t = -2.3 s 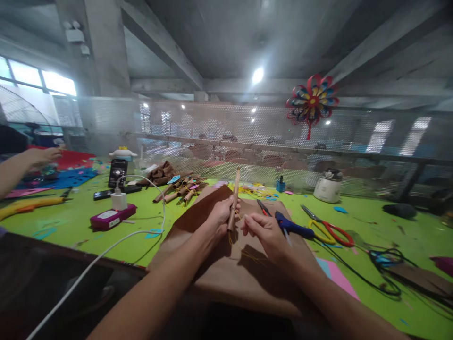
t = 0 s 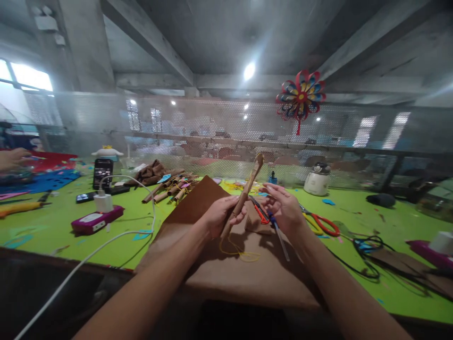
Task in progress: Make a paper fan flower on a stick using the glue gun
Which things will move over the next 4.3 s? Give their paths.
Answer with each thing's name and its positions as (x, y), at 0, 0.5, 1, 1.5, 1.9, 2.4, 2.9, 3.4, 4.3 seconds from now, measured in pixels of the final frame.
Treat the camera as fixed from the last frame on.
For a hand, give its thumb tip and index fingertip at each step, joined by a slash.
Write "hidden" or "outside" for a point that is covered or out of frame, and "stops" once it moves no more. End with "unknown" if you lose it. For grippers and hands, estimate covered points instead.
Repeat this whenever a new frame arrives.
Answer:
brown pleated paper fan on a stick with yellow string: (243, 196) (231, 191) (229, 191) (243, 192) (251, 194) (254, 194) (252, 196) (252, 195) (242, 182)
left hand: (242, 198)/(249, 201) (231, 191)/(234, 193) (228, 191)/(233, 193) (240, 196)/(247, 209) (244, 202)/(251, 212) (251, 206)/(248, 212) (248, 212)/(248, 218) (249, 210)/(245, 215) (243, 198)/(239, 204)
right hand: (267, 190)/(265, 189) (224, 225)/(232, 235) (225, 245)/(230, 255) (246, 196)/(246, 207) (258, 183)/(256, 185) (273, 170)/(269, 167) (281, 173)/(278, 171) (290, 178)/(288, 174) (267, 192)/(270, 189)

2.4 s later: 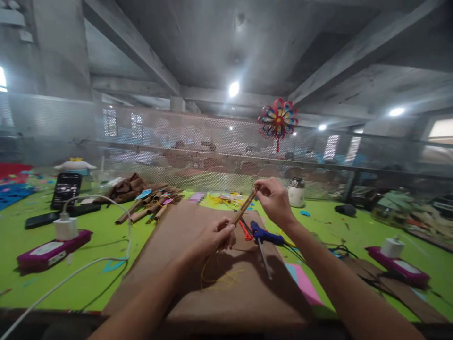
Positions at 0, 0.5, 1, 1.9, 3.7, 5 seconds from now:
brown pleated paper fan on a stick with yellow string: (239, 213) (237, 216) (237, 215) (228, 201) (232, 216) (226, 205)
left hand: (237, 227)/(234, 232) (234, 233)/(234, 238) (235, 230)/(231, 235) (229, 218)/(225, 224) (229, 226)/(230, 224) (222, 217)/(227, 216)
right hand: (256, 190)/(253, 187) (264, 193)/(261, 191) (272, 197)/(270, 193) (251, 211)/(254, 208) (264, 196)/(264, 205) (225, 230)/(229, 228)

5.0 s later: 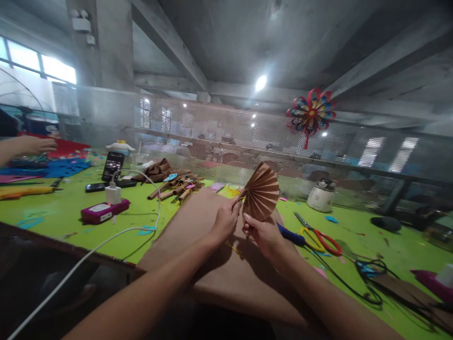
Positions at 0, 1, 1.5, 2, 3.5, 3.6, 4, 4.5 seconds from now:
brown pleated paper fan on a stick with yellow string: (246, 193) (248, 199) (239, 201) (249, 202) (234, 197) (234, 197) (241, 193) (240, 193)
right hand: (244, 215)/(248, 215) (244, 217)/(237, 223) (263, 200)/(254, 198) (256, 204)/(250, 203) (249, 211)/(243, 212) (244, 215)/(239, 214) (241, 218)/(236, 221) (238, 219)/(235, 223)

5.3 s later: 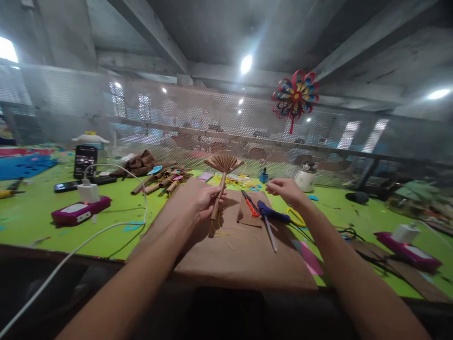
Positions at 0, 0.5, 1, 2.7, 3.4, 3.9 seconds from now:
blue hot glue gun: (268, 212) (265, 210) hidden (258, 200) stops
right hand: (269, 186)/(265, 191) (269, 218)/(268, 216) unknown

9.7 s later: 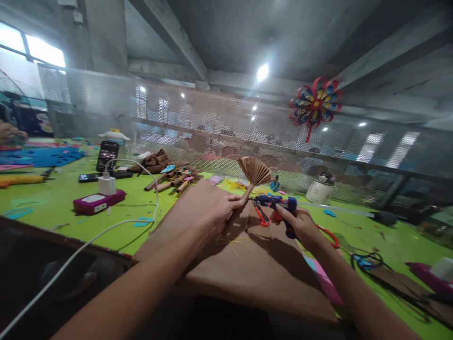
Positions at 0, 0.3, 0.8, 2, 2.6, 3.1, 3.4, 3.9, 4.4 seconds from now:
brown pleated paper fan on a stick with yellow string: (248, 193) (247, 193) (246, 192) (244, 192) (255, 192) (262, 198) (267, 200) (267, 204) (266, 204)
blue hot glue gun: (278, 203) (279, 203) (273, 208) (288, 199) (300, 233) stops
left hand: (248, 203)/(250, 203) (247, 203)/(248, 202) (247, 202)/(249, 201) (245, 202)/(246, 201) (251, 203)/(253, 202) (255, 208)/(258, 211) (256, 211)/(259, 213) (260, 212)/(262, 217) (265, 214)/(264, 223)
right hand: (278, 207)/(274, 220) (278, 208)/(273, 219) (272, 214)/(275, 228) (282, 205)/(281, 216) (261, 211)/(256, 208) (258, 205)/(254, 212) (261, 204)/(255, 206) unknown

